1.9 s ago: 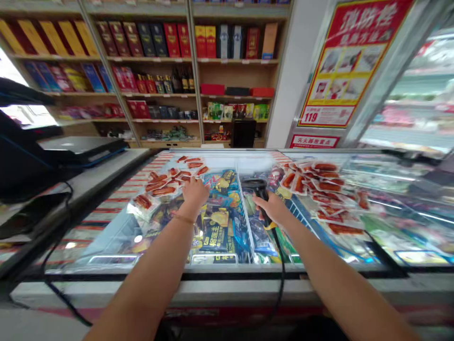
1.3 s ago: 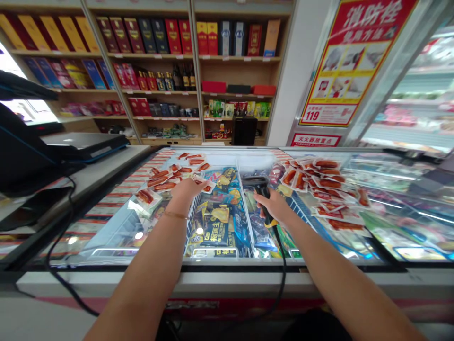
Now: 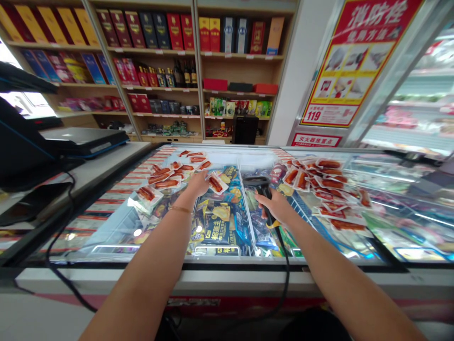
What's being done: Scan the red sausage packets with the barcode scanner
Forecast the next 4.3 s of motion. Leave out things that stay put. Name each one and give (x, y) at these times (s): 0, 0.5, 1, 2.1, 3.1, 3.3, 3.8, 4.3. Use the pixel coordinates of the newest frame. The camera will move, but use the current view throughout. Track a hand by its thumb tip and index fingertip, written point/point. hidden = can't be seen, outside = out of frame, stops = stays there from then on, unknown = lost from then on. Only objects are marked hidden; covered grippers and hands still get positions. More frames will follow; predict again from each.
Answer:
black and yellow barcode scanner: (263, 192) (263, 192) (263, 193) (256, 194) (256, 194) (258, 190) (370, 194) (359, 194)
red sausage packet: (216, 184) (226, 178) (227, 180) (224, 165) (224, 165) (229, 167) (311, 178) (299, 175)
left hand: (208, 181)/(210, 175) (215, 181)/(215, 179) (220, 182)/(219, 181) (218, 179)/(216, 169) (217, 178)/(217, 166) (224, 180)/(222, 168) (299, 189)/(301, 177) (291, 185)/(295, 177)
right hand: (254, 196)/(258, 196) (254, 196)/(258, 196) (253, 197)/(258, 197) (249, 204)/(253, 203) (249, 206)/(252, 203) (251, 200)/(255, 198) (350, 193)/(356, 196) (338, 191)/(346, 195)

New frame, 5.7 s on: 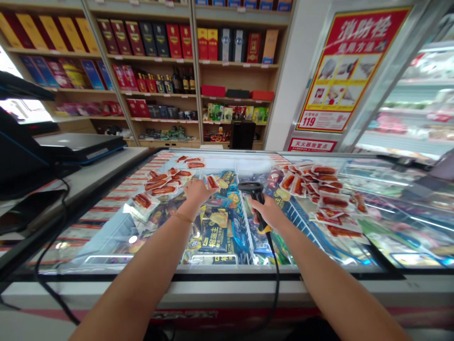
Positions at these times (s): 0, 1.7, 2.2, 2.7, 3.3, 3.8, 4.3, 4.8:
black and yellow barcode scanner: (257, 197) (249, 201) (249, 201) (320, 191) (380, 202) (281, 181) (261, 189) (264, 188)
red sausage packet: (211, 182) hidden (215, 172) (266, 178) (322, 187) hidden hidden hidden
right hand: (247, 201)/(251, 200) (240, 210)/(244, 207) (241, 211)/(244, 208) (304, 194)/(311, 195) (360, 200)/(367, 203) (271, 182)/(275, 184) (250, 190)/(255, 192) (254, 189)/(258, 190)

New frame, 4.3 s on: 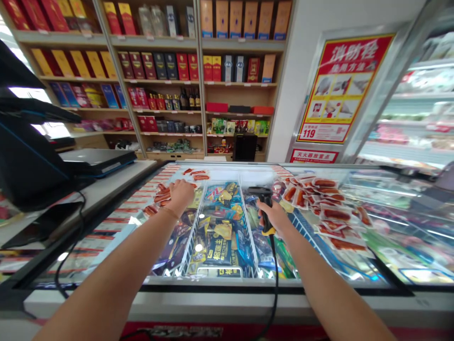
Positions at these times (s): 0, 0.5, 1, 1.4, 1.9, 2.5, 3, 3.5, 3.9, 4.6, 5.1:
black and yellow barcode scanner: (265, 201) (268, 200) (269, 199) (264, 203) (259, 206) (241, 217) (241, 216) (275, 207) (382, 206) (307, 196) (261, 201)
red sausage packet: hidden (240, 199) (240, 208) (234, 221) (225, 200) (223, 191) (223, 191) (240, 193) (317, 185) hidden hidden
red sausage packet: (191, 185) (191, 185) (191, 185) (191, 185) (191, 185) (191, 185) (191, 185) (191, 185) (191, 185) (191, 185) (204, 191)
left hand: (192, 188)/(190, 190) (242, 202)/(241, 204) (241, 202)/(245, 191) (235, 215)/(232, 213) (217, 197)/(214, 200) (211, 191)/(212, 192) (211, 190)/(212, 193) (231, 192)/(229, 195) (304, 184)/(302, 184) (254, 189)/(253, 185) (203, 189)/(196, 184)
right hand: (255, 202)/(259, 204) (258, 201)/(262, 202) (260, 200)/(263, 202) (255, 204)/(258, 205) (250, 210)/(253, 209) (233, 227)/(237, 223) (233, 227)/(238, 225) (266, 212)/(270, 211) (364, 204)/(370, 206) (295, 197)/(301, 199) (253, 205)/(257, 205)

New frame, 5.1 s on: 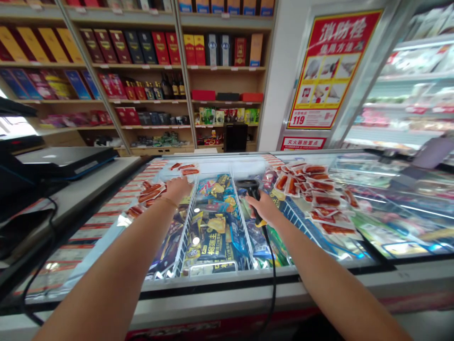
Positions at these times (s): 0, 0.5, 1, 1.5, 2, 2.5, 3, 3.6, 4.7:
black and yellow barcode scanner: (253, 193) (252, 196) (249, 198) (248, 200) (248, 200) (247, 199) (241, 204) (239, 208) (360, 183)
red sausage packet: (193, 187) (208, 192) (208, 191) (211, 199) (216, 206) (214, 191) (210, 183) (209, 183) (308, 171)
left hand: (192, 184)/(185, 180) (206, 199)/(209, 194) (209, 195)/(203, 193) (213, 197)/(210, 191) (212, 200)/(205, 193) (213, 200)/(208, 187) (206, 197)/(202, 179) (204, 197)/(201, 178) (296, 184)/(302, 164)
right hand: (244, 198)/(248, 197) (244, 199)/(248, 199) (240, 204)/(244, 203) (239, 205)/(243, 203) (239, 206)/(244, 204) (238, 205)/(243, 204) (233, 214)/(236, 210) (231, 218)/(236, 216) (347, 183)/(355, 187)

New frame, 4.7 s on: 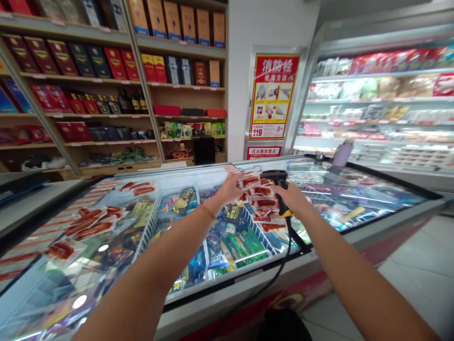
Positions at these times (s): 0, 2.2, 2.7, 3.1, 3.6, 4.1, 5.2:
black and yellow barcode scanner: (279, 187) (193, 209) (188, 213) (176, 223) (174, 226) (174, 224) (287, 190)
red sausage packet: hidden (159, 206) (161, 206) (157, 204) (159, 202) (160, 204) (262, 187)
left hand: (242, 192)/(245, 174) (165, 211)/(159, 204) (161, 222)/(163, 205) (155, 220)/(157, 200) (160, 217)/(158, 200) (159, 219)/(160, 202) (252, 193)/(262, 178)
right hand: (271, 188)/(277, 190) (182, 214)/(189, 213) (177, 219)/(184, 217) (167, 233)/(174, 230) (165, 237)/(172, 233) (166, 237)/(172, 232) (276, 192)/(281, 193)

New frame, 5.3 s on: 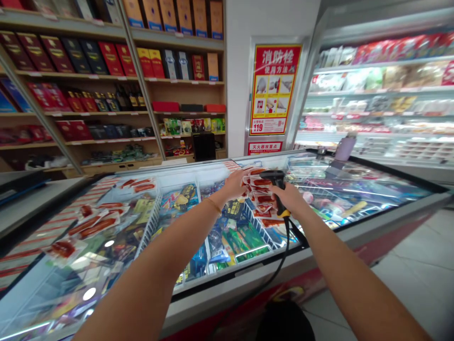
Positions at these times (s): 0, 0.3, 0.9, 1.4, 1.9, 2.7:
black and yellow barcode scanner: (277, 187) (230, 190) (197, 209) (200, 206) (197, 209) (180, 217)
red sausage packet: hidden hidden hidden (167, 207) (163, 222) (158, 201)
left hand: (243, 189)/(251, 174) (185, 200)/(183, 187) (109, 220)/(104, 222) (167, 214)/(174, 210) (151, 226)/(148, 225) (148, 206)/(152, 207)
right hand: (268, 187)/(273, 189) (221, 193)/(227, 194) (187, 214)/(193, 212) (191, 210)/(197, 210) (187, 215)/(193, 214) (171, 231)/(181, 227)

